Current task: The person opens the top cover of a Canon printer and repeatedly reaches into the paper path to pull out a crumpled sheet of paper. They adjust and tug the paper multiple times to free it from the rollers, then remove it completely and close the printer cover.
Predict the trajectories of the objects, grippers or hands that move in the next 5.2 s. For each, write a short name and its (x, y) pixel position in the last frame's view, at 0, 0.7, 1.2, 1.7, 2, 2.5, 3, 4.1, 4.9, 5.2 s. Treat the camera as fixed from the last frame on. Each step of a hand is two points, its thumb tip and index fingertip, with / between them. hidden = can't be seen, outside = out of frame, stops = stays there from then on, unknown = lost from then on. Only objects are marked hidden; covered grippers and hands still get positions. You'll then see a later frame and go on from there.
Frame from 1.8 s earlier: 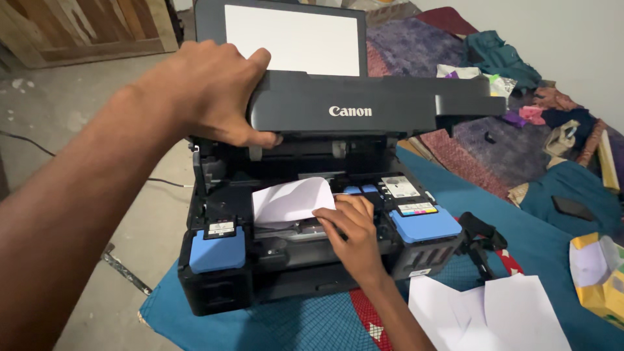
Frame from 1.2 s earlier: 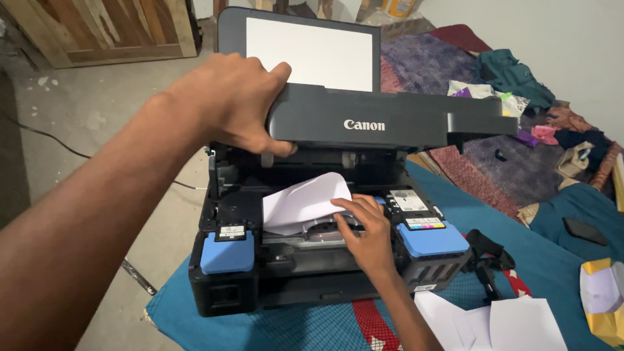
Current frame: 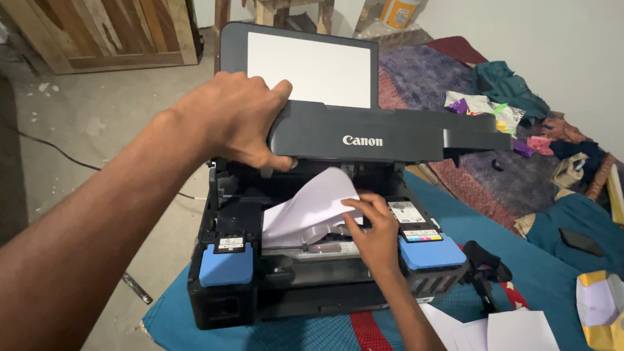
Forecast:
creased white paper sheet: (312, 208) (318, 210) (314, 210) (322, 207) (320, 213) (314, 216) (330, 232) (322, 201) (320, 194) (319, 195)
left hand: (284, 167)/(257, 105) (287, 166)/(262, 105) (285, 167)/(262, 101) (288, 169)/(263, 105) (290, 168)/(265, 105) (289, 170)/(265, 105) (288, 170)/(264, 107) (283, 171)/(261, 107) (287, 173)/(266, 109) (289, 173)/(268, 113)
right hand: (345, 217)/(345, 201) (353, 222)/(355, 210) (336, 214)/(347, 204) (295, 222)/(286, 211) (311, 221)/(308, 211) (330, 203)/(333, 193) (322, 259)/(328, 240) (365, 213)/(356, 195) (371, 207)/(370, 191) (370, 209)/(369, 192)

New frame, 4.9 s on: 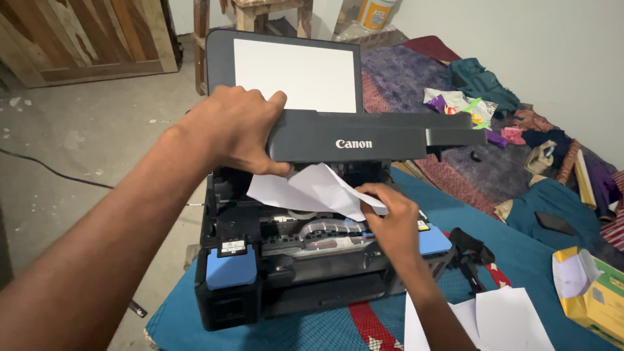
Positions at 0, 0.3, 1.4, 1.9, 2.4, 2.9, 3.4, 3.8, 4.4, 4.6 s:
creased white paper sheet: (314, 191) (313, 192) (332, 196) (338, 203) (337, 206) (335, 209) (334, 213) stops
black Canon printer top cover (scanner unit): (344, 135) (345, 136) (352, 145) (354, 147) (350, 150) stops
left hand: (283, 172)/(259, 113) (284, 172)/(262, 116) (285, 185)/(266, 122) (286, 189)/(275, 125) (283, 194)/(276, 128) (282, 191)/(275, 132) (284, 193)/(276, 128) (282, 195)/(277, 131) (281, 187)/(274, 127) (282, 193)/(284, 121)
right hand: (361, 201)/(360, 186) (360, 202)/(359, 186) (372, 202)/(368, 191) (371, 207)/(365, 195) (372, 203)/(362, 191) (366, 212)/(360, 199) (374, 215)/(361, 203) (370, 217)/(359, 201) (369, 219)/(357, 206) (367, 218)/(354, 204)

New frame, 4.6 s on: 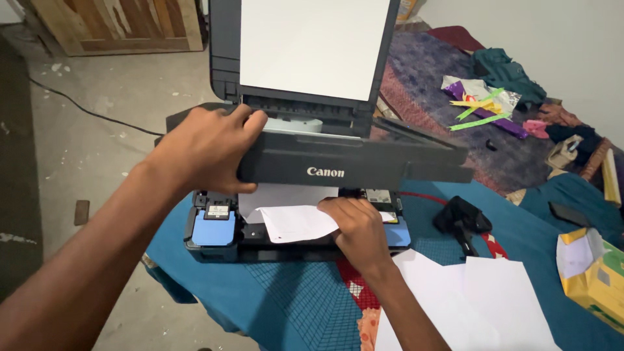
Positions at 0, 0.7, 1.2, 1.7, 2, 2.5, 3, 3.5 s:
creased white paper sheet: (297, 213) (299, 211) (292, 212) (261, 246) (265, 247) (280, 241) (290, 254) (307, 263)
left hand: (248, 190)/(253, 117) (251, 191)/(251, 126) (250, 189)/(251, 122) (250, 194)/(254, 124) (251, 196)/(254, 133) (251, 201)/(259, 139) (252, 209)/(266, 155) (260, 212)/(266, 166)
right hand: (336, 220)/(323, 206) (330, 214)/(324, 202) (336, 217)/(318, 206) (287, 252)/(281, 247) (294, 255)/(289, 247) (307, 248)/(302, 240) (322, 262)/(317, 251) (343, 272)/(340, 262)

